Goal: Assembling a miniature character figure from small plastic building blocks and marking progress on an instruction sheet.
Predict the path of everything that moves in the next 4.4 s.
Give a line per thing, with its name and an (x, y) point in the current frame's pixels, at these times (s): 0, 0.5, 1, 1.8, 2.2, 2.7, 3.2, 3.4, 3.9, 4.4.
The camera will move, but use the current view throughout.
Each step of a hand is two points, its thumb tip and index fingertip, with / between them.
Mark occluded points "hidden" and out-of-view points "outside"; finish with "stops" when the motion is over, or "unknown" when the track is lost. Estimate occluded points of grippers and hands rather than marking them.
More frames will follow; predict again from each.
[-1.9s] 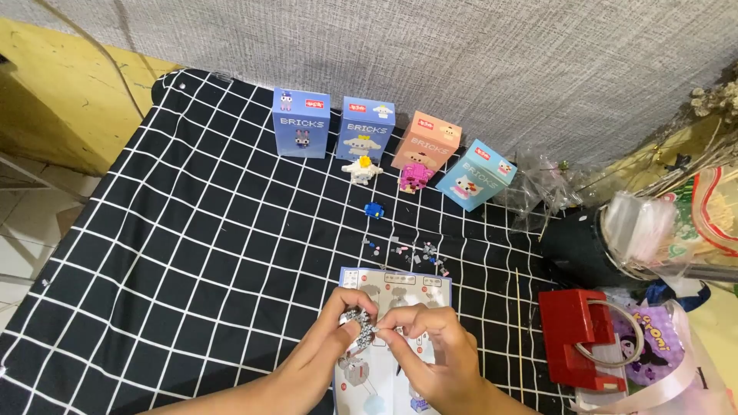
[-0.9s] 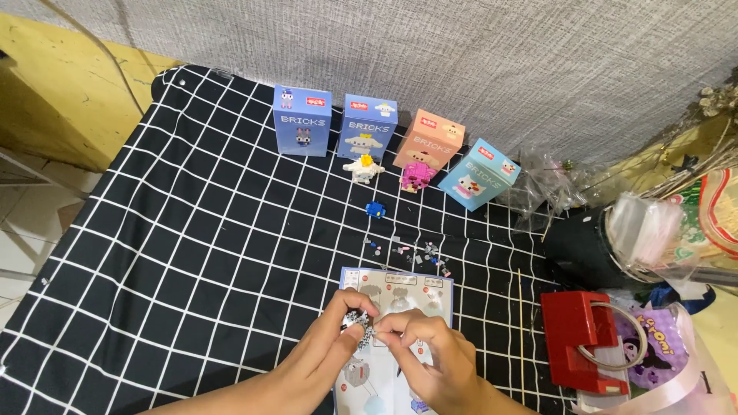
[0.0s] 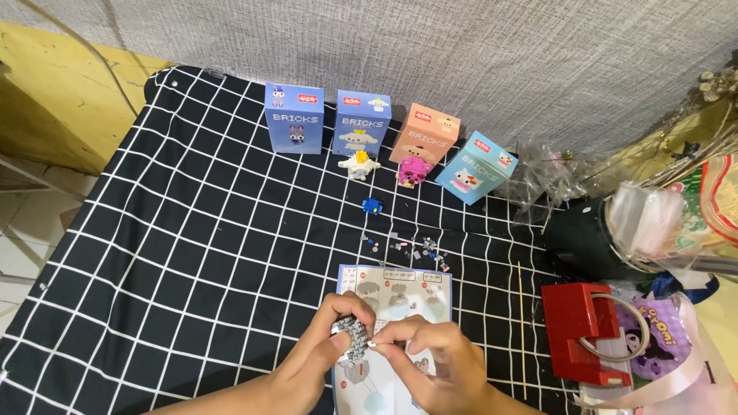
grey mini-brick figure head: (352, 339) (336, 358) (347, 371) (347, 363) (349, 354) (349, 338) (354, 286) (365, 307) (367, 315) (363, 338)
tiny grey brick: (371, 344) (381, 379) (369, 389) (368, 370) hidden hidden hidden hidden hidden hidden
left hand: (342, 330)/(367, 325) (330, 343)/(357, 339) (334, 361)/(364, 355) (337, 364)/(360, 348) (341, 354)/(361, 337) (342, 336)/(360, 323) (359, 296)/(366, 260) (373, 318)/(386, 294) (365, 332)/(380, 309) (359, 358)/(378, 334)
right hand: (383, 351)/(416, 351) (387, 393)/(416, 382) (379, 398)/(383, 412) (377, 379)/(406, 411) (381, 372)/(392, 394) (375, 349)/(379, 342) (399, 338)/(394, 340) (406, 346)/(398, 355) (411, 373)/(403, 375) (409, 332)/(406, 319)

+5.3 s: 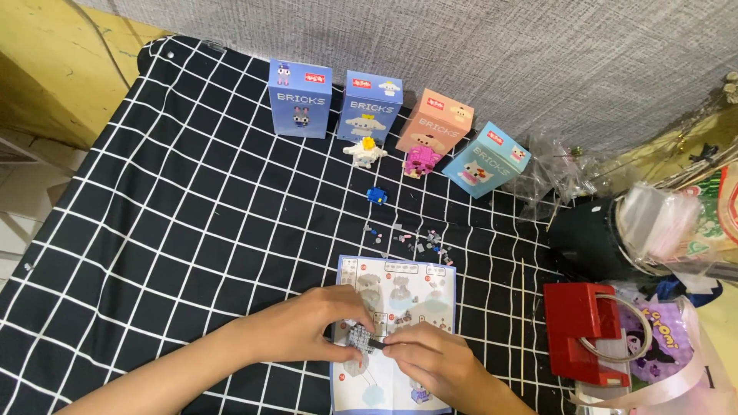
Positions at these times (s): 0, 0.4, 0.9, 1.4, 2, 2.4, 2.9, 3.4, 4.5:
grey mini-brick figure head: (360, 338) (360, 337) (357, 338) (357, 340) (358, 339) (361, 335) (361, 334) (374, 327) (378, 332)
black brick separator tool: (379, 345) (377, 345) (373, 341) (370, 343) (405, 337) (420, 343) (415, 348) (411, 354) (411, 354)
left hand: (360, 364)/(374, 338) (360, 360)/(372, 339) (358, 361)/(372, 338) (359, 361)/(373, 339) (355, 360)/(372, 337) (362, 359)/(373, 334) (360, 359)/(373, 330) (377, 349)/(385, 321) (379, 355)/(387, 325)
right hand: (394, 358)/(386, 352) (394, 378)/(378, 350) (393, 368)/(375, 348) (385, 362)/(376, 347) (405, 350)/(402, 337) (402, 349)/(408, 340) (400, 345)/(394, 338) (404, 336)/(398, 333) (395, 341)/(390, 323)

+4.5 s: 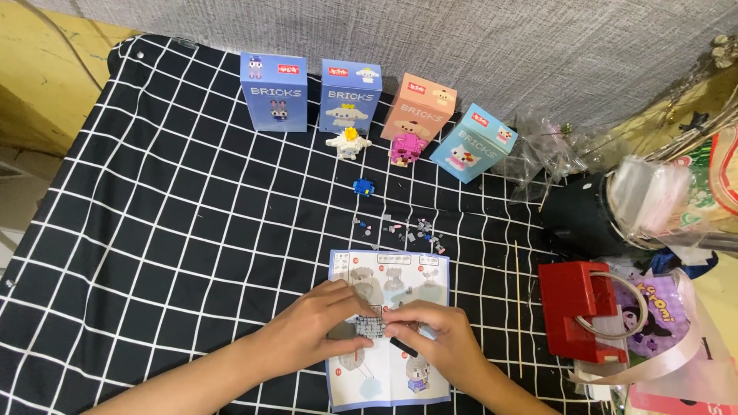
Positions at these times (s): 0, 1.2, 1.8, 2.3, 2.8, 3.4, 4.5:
left hand: (371, 349)/(377, 319) (374, 347)/(363, 331) (371, 348)/(370, 329) (373, 347)/(370, 331) (373, 348)/(369, 332) (370, 347)/(367, 339) (366, 337)/(370, 318)
right hand: (387, 334)/(381, 317) (391, 339)/(372, 327) (389, 344)/(377, 324) (388, 341)/(382, 326) (388, 339)/(383, 329) (399, 353)/(376, 334) (403, 329)/(395, 321)

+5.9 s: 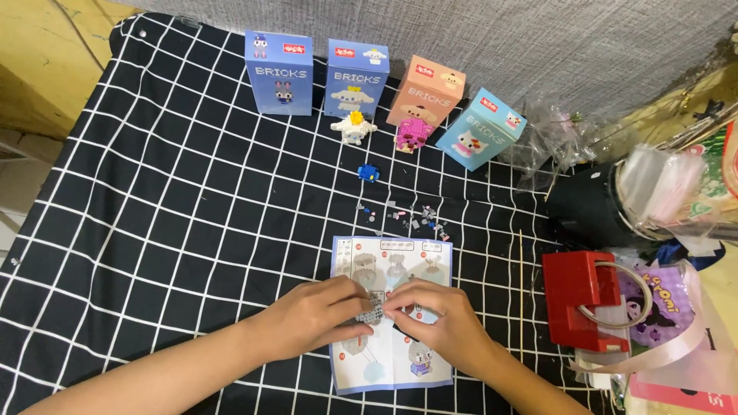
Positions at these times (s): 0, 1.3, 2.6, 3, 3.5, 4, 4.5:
grey mini-brick figure head: (370, 312) (372, 330) (374, 329) (374, 330) (376, 319) (355, 300) (355, 290)
left hand: (369, 334)/(370, 310) (368, 342)/(374, 323) (370, 344)/(379, 323) (370, 347)/(376, 328) (370, 347)/(377, 329) (360, 316)/(368, 295) (359, 304)/(366, 285)
right hand: (388, 316)/(379, 308) (384, 326)/(386, 291) (380, 320)/(382, 287) (382, 322)/(386, 296) (389, 316)/(386, 286) (404, 313)/(398, 311) (398, 313)/(398, 316)

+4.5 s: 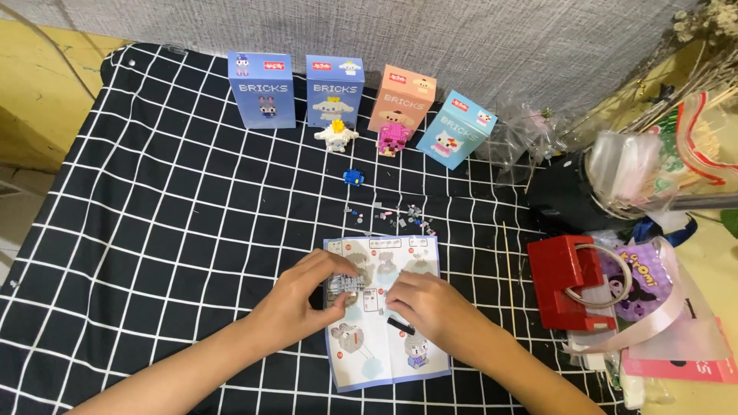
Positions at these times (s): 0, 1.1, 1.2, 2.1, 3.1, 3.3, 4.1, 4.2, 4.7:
grey mini-brick figure head: (345, 285) (365, 305) (366, 305) (368, 308) (370, 314) (369, 315) (360, 304) stops
left hand: (350, 298)/(355, 279) (363, 326)/(365, 302) (363, 329)/(366, 311) (359, 335)/(365, 321) (360, 336)/(364, 319) (361, 337)/(365, 318) (361, 324)/(364, 290) (362, 324)/(365, 292) (360, 314)/(369, 288)
right hand: (390, 306)/(390, 309) (382, 314)/(384, 296) (382, 314)/(385, 301) (380, 326)/(377, 285) (383, 329)/(372, 294) (384, 330)/(374, 295) (386, 320)/(374, 303) (385, 321)/(373, 302) (382, 315)/(371, 303)

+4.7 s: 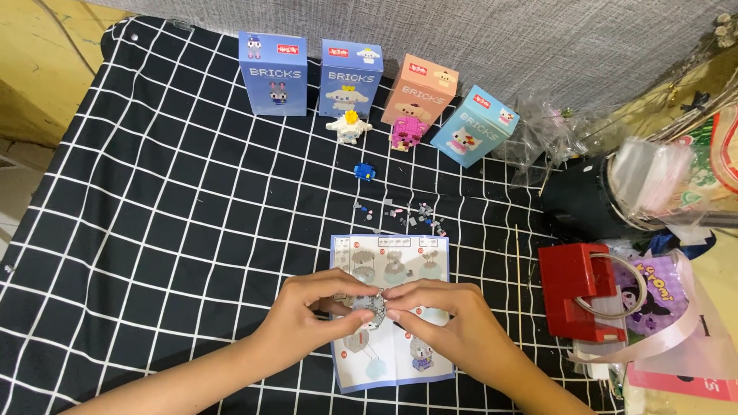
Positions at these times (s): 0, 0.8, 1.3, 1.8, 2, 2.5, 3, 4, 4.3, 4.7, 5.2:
grey mini-brick figure head: (370, 310) (374, 312) (382, 322) (386, 329) (387, 329) (381, 327) (380, 329) (376, 320) (377, 320) (379, 319) (387, 331)
left hand: (370, 319)/(380, 292) (373, 325)/(386, 296) (376, 340)/(391, 312) (377, 350)/(395, 323) (378, 349)/(395, 325) (380, 329)/(395, 309) (376, 321)/(390, 308) (374, 316)/(386, 301) (374, 322)/(388, 301) (374, 329)/(388, 310) (379, 359)/(388, 331)
right hand: (392, 319)/(381, 306) (391, 320)/(381, 313) (395, 329)/(389, 318) (397, 336)/(400, 334) (396, 337)/(398, 336) (393, 338)/(395, 331) (397, 334)/(395, 331) (392, 323)/(389, 322) (395, 325)/(389, 322) (394, 323)/(392, 323) (397, 337)/(396, 329)

